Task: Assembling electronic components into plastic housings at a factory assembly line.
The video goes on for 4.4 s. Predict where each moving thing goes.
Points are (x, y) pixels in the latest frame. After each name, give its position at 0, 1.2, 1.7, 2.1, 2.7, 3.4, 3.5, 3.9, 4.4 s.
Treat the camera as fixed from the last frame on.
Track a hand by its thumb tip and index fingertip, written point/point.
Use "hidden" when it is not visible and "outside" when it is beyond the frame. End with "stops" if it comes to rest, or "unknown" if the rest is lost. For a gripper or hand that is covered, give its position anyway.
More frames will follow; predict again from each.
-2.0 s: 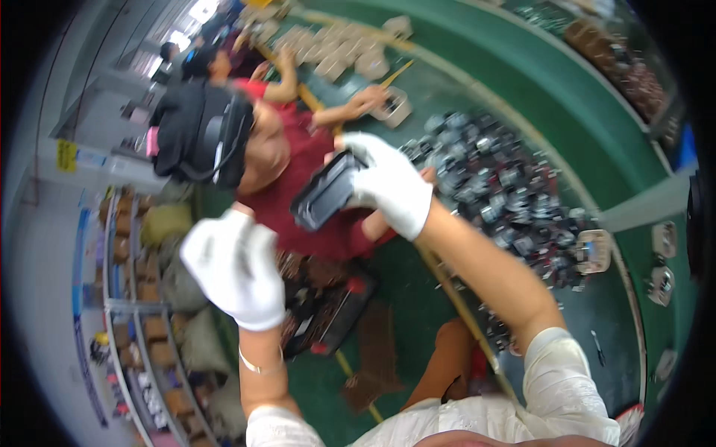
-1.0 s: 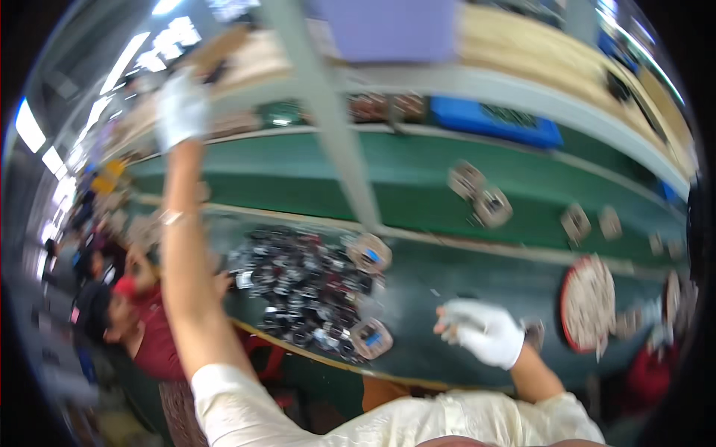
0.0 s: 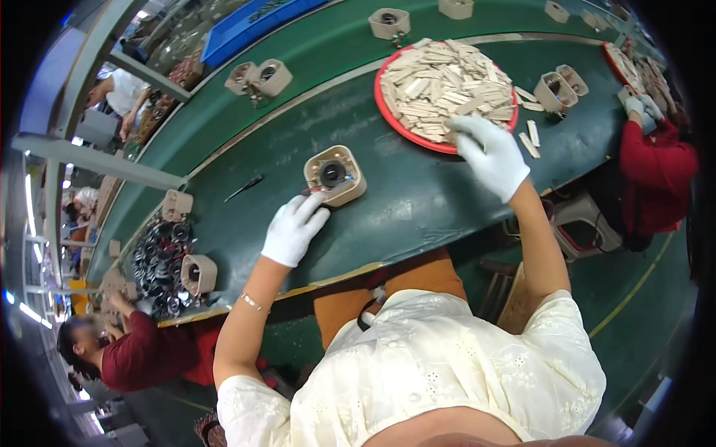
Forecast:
beige speaker housing: (335, 175) (333, 177) (346, 182) (330, 188) (337, 198) (328, 220) (330, 218) (332, 214) (327, 209)
black-handled screwdriver: (245, 188) (245, 188) (245, 188) (245, 188) (245, 188) (256, 180) (256, 177) (277, 176) (344, 175)
small translucent plastic sheet: hidden (352, 218) (370, 215) (358, 219) (363, 222) (354, 231) (356, 230) (359, 232) (364, 234)
left hand: (313, 224)/(324, 213) (343, 204)/(338, 187) (343, 221)/(352, 210) (344, 217)/(332, 181) (347, 231)/(349, 220) (340, 250)/(340, 246) (343, 248)/(343, 247) (342, 246)/(344, 246) (347, 245)/(346, 231)
right hand: (460, 141)/(447, 126) (360, 199)/(359, 194) (372, 196)/(374, 194) (356, 208)/(354, 202) (367, 211)/(360, 207) (264, 178)/(259, 174) (264, 174)/(262, 171) (330, 141)/(334, 134) (329, 169)/(312, 168)

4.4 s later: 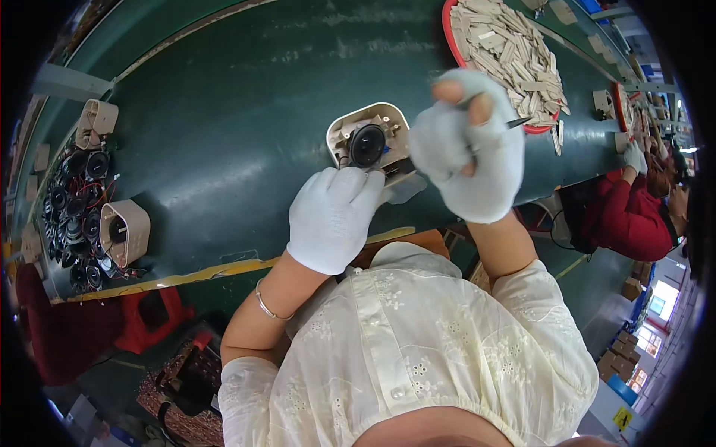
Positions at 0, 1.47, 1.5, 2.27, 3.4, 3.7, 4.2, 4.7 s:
beige speaker housing: (369, 143) (401, 153) (395, 151) (358, 171) (347, 164) (354, 168) (319, 28) outside
beige speaker housing: (96, 124) (96, 124) (96, 124) (96, 124) (96, 124) (96, 124) (96, 124) (99, 109)
black-handled screwdriver: (506, 126) hidden hidden hidden hidden hidden hidden (395, 122)
small translucent plastic sheet: (405, 188) (390, 192) (387, 189) hidden hidden hidden (390, 95) (364, 115)
small beige plastic strip: hidden hidden hidden (398, 130) (375, 183) (362, 190) hidden hidden
left hand: (373, 197)/(378, 178) (366, 196)/(384, 179) (363, 196)/(382, 178) (349, 209)/(357, 174) (355, 209)/(369, 193) (355, 214)/(361, 198) (308, 87)/(316, 53) (102, 104)/(93, 106)
right hand: (479, 102)/(428, 83) (498, 62)/(485, 45) (496, 60)/(483, 44) (411, 143)/(408, 123) (381, 186)/(365, 176) (382, 208)/(362, 189) (420, 82)/(413, 78) (383, 115)/(375, 101)

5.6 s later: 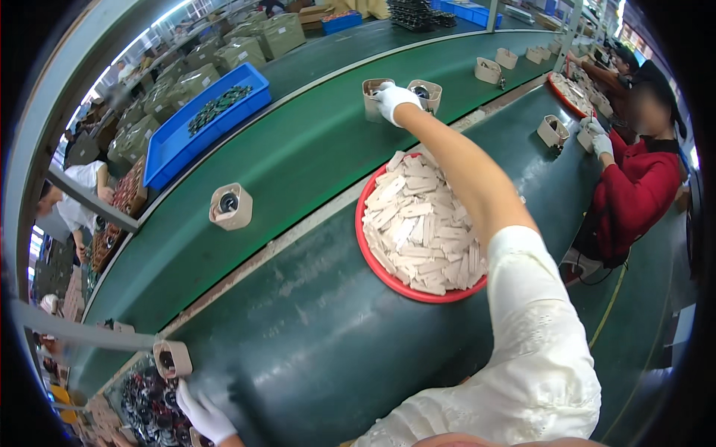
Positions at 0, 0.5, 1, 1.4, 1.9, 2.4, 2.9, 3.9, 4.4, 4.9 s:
beige speaker housing: (377, 98) (344, 126) (340, 377) (374, 383) (366, 391) (360, 402) (343, 393) (343, 393) (341, 388) (337, 389)
black-handled screwdriver: hidden hidden (378, 401) (379, 391) (379, 377) (376, 390) (361, 386) (355, 375) hidden hidden
small translucent plastic sheet: (344, 292) (354, 355) (364, 408) (353, 335) (339, 365) (332, 376) (319, 365) (307, 380) (360, 414) (365, 427)
left hand: (196, 395)/(178, 382) (234, 414)/(219, 401) (312, 367)/(305, 350) (338, 364)/(334, 351) (369, 408)/(364, 409) (361, 414)/(357, 416) (351, 415)/(350, 405) (310, 404)/(305, 393) (326, 413)/(316, 409) (349, 415)/(334, 402)
right hand: (375, 106)/(375, 104) (364, 137)/(360, 133) (374, 391)/(365, 390) (375, 335)/(365, 329) (362, 364)/(354, 359) (358, 373)/(347, 370) (346, 365)/(332, 361) (336, 368)/(319, 365) (379, 408)/(364, 405) (369, 414)/(366, 413)

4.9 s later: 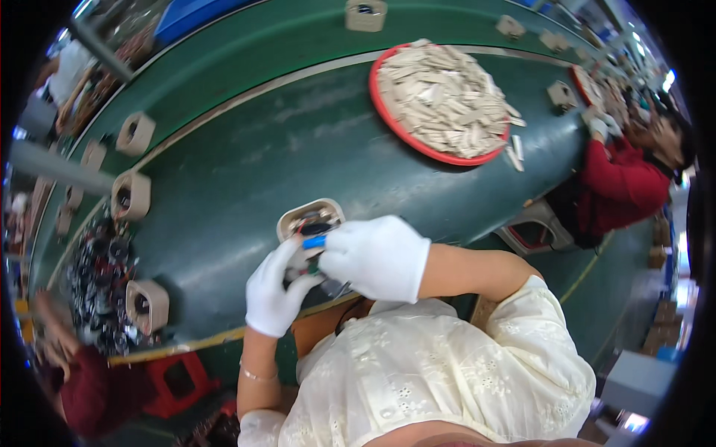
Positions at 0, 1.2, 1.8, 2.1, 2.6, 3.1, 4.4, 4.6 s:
beige speaker housing: (312, 232) (321, 234) (319, 229) (323, 222) (322, 229) (328, 222) (325, 227) (321, 226)
black-handled screwdriver: hidden hidden hidden (380, 229) (450, 108) hidden (357, 240) (352, 244)
small translucent plastic sheet: (335, 287) (346, 276) (354, 261) (359, 263) (357, 258) (355, 254) (345, 261) (345, 256)
left hand: (316, 275)/(304, 248) (323, 276)/(315, 240) (327, 276)/(332, 250) (332, 272)/(337, 248) (327, 270)/(333, 254) (332, 262)/(337, 247) (328, 271)/(334, 256) (329, 270)/(336, 257)
right hand: (344, 270)/(340, 266) (349, 250)/(343, 251) (345, 214)/(325, 227) (337, 228)/(327, 234) (433, 107)/(428, 102) (437, 92)/(436, 84) (348, 243)/(331, 224) (343, 243)/(330, 227)

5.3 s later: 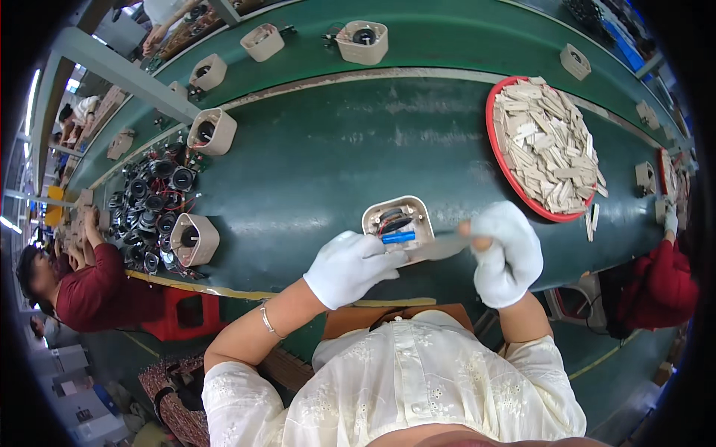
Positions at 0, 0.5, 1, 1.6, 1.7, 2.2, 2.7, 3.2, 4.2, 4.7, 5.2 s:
beige speaker housing: (397, 229) (285, 31) stops
beige speaker housing: (208, 72) (208, 72) (228, 55) (459, 209) (469, 218) (466, 219) (453, 218) (432, 226) (426, 231) (427, 236) (420, 236)
black-handled screwdriver: (442, 233) (452, 217) (436, 238) (453, 209) (447, 205) (437, 209) hidden hidden hidden hidden (477, 243)
small translucent plastic sheet: (439, 247) (407, 208) (396, 214) (406, 171) (410, 167) (407, 171) (428, 179) (444, 278) (437, 279) (436, 287) (435, 277)
left hand: (387, 273)/(399, 255) (269, 70)/(242, 53) (234, 72)/(228, 73) (382, 227)/(389, 211) (386, 217)/(394, 193) (397, 246)/(408, 234) (372, 242)/(372, 222) (387, 245)/(387, 231) (404, 269)/(420, 248) (418, 274)/(421, 242) (401, 278)/(418, 262)
right hand: (471, 230)/(457, 227) (432, 210)/(430, 202) (421, 219)/(415, 206) (438, 189)/(432, 168) (436, 187)/(433, 168) (432, 187)/(432, 170) (459, 198)/(448, 175) (456, 260)/(442, 251) (450, 262)/(445, 254) (445, 265)/(441, 261) (446, 252)/(441, 249)

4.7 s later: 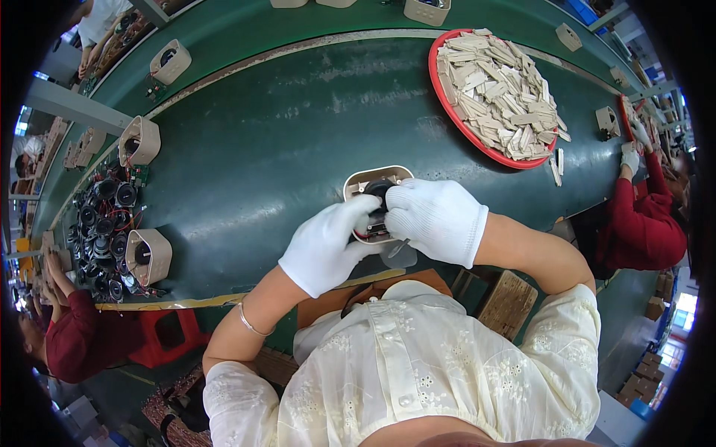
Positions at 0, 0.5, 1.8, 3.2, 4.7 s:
beige speaker housing: (377, 202) (370, 204) (376, 199) (366, 208) (357, 204)
small beige plastic strip: hidden hidden hidden (421, 173) (378, 229)
left hand: (377, 245)/(374, 210) (361, 253)/(375, 232) (371, 247)/(371, 218) (368, 261)/(371, 211) (367, 253)/(375, 240)
right hand: (405, 230)/(400, 227) (402, 216)/(395, 214) (500, 99)/(498, 90) (440, 178)/(436, 170) (395, 245)/(375, 219)

